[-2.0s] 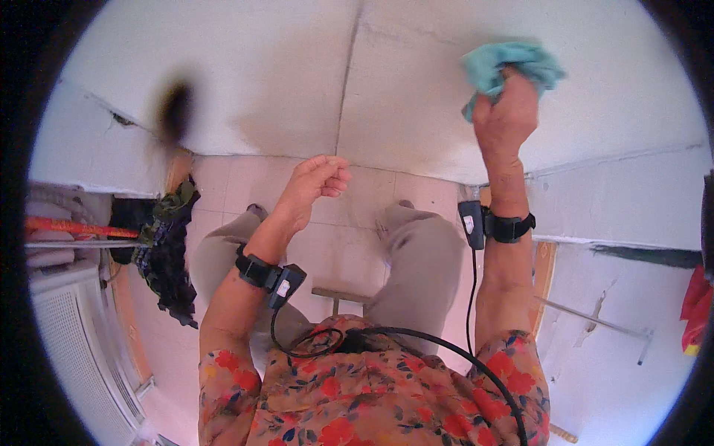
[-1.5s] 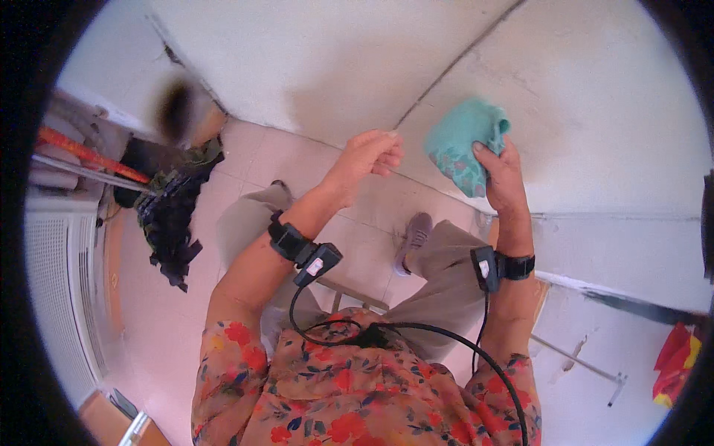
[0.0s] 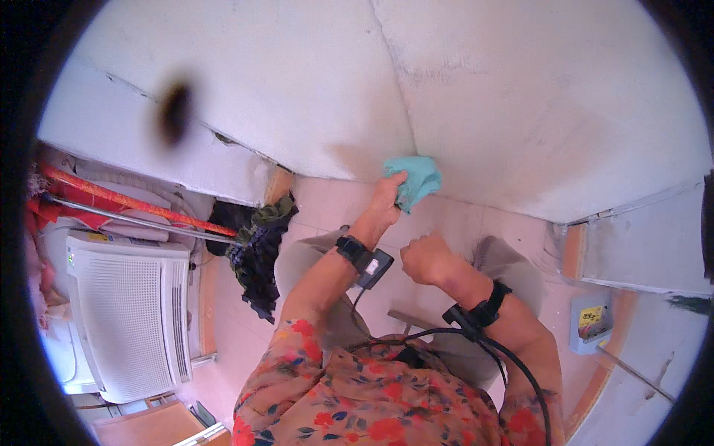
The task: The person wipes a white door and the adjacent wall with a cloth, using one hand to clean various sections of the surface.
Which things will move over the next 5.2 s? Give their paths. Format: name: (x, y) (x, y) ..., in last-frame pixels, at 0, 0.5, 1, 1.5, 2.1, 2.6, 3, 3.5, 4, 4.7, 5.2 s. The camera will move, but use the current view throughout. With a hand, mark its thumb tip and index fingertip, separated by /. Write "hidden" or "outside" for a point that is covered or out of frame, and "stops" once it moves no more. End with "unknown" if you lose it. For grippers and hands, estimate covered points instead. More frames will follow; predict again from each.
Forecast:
teal cleaning cloth: (415, 180) (386, 86) (496, 44) (406, 197) (443, 198) (487, 132) (505, 187) (507, 193) outside (382, 80) (401, 143)
left hand: (405, 170)/(410, 170) (364, 66)/(373, 64) (468, 44)/(484, 40) (409, 198)/(405, 193) (440, 191)/(442, 192) (449, 100)/(467, 101) (486, 169)/(495, 168) (508, 180)/(511, 180) outside (412, 121)/(389, 83) outside
right hand: (408, 268)/(414, 263) (401, 260)/(406, 254) (409, 258)/(410, 258) (418, 264)/(418, 264) (422, 262)/(422, 262) (409, 296)/(421, 290) (417, 288)/(419, 287) (420, 316)/(416, 312) (413, 280)/(420, 276) (413, 259)/(419, 259) (413, 256)/(416, 255)

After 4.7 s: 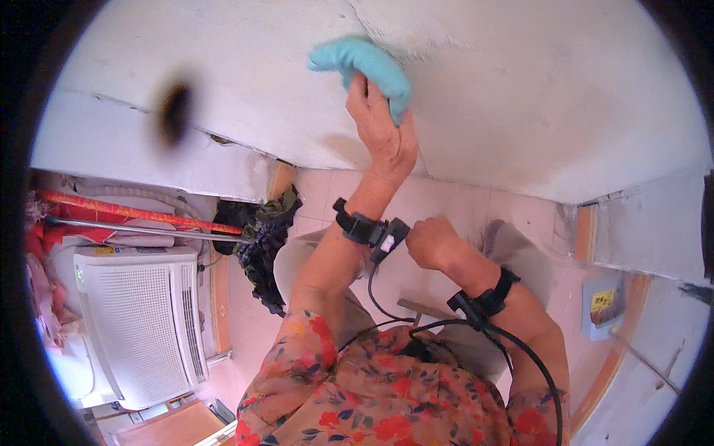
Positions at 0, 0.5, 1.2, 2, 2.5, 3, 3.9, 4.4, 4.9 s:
teal cleaning cloth: (366, 67) (396, 130) (414, 175) (422, 178) (376, 86) (382, 118) (390, 161) (404, 173) (407, 172)
right hand: (417, 249)/(422, 248) (417, 246)/(420, 244) (427, 256)/(428, 254) (438, 269)/(438, 256) (430, 243)/(435, 238) (419, 237)/(428, 232) (436, 180)/(442, 171) (422, 171)/(425, 154) (420, 188)/(422, 171)

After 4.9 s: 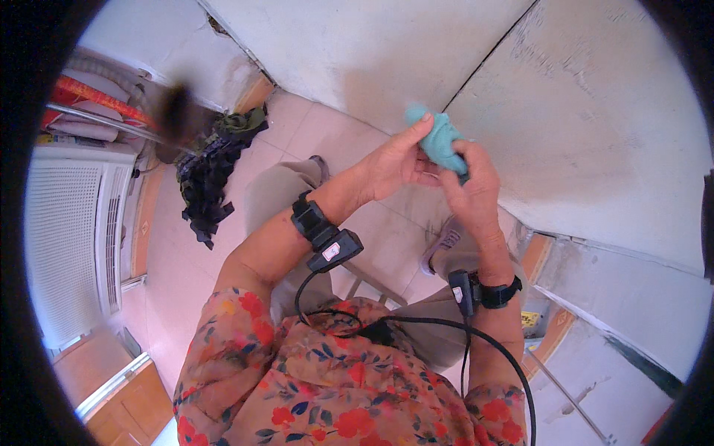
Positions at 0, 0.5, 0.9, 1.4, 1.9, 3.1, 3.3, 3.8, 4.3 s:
teal cleaning cloth: (442, 142) (445, 144) (458, 150) (677, 198) hidden hidden hidden hidden hidden
left hand: (432, 126)/(450, 142) (438, 132)/(454, 139) (448, 143)/(467, 166) (435, 123)/(451, 142) (439, 131)/(449, 142) (452, 142)/(457, 153) (457, 142)/(460, 154) (448, 141)/(455, 149) (451, 146)/(458, 154)
right hand: (449, 164)/(459, 149) (467, 163)/(484, 135) (449, 171)/(467, 128) (653, 180)/(684, 202) unknown

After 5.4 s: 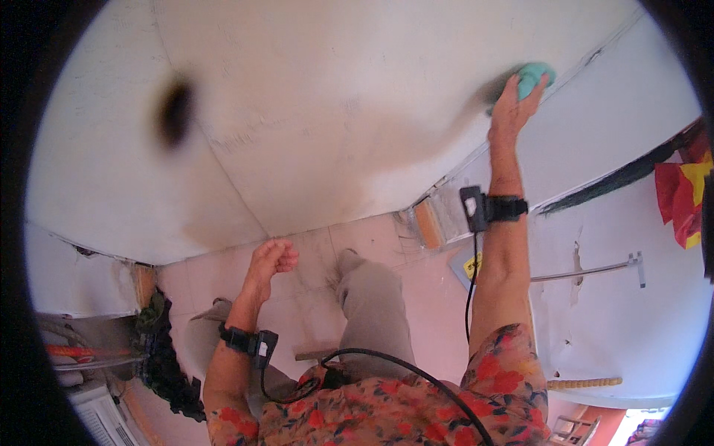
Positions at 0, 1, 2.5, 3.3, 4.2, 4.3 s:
teal cleaning cloth: (531, 81) (397, 81) (434, 126) (477, 117) (500, 42) (490, 33)
right hand: (513, 78)/(546, 78) (378, 112)/(402, 71) (415, 136)/(443, 115) (464, 115)/(496, 112) (459, 41)/(508, 25) (438, 42)/(484, 15)

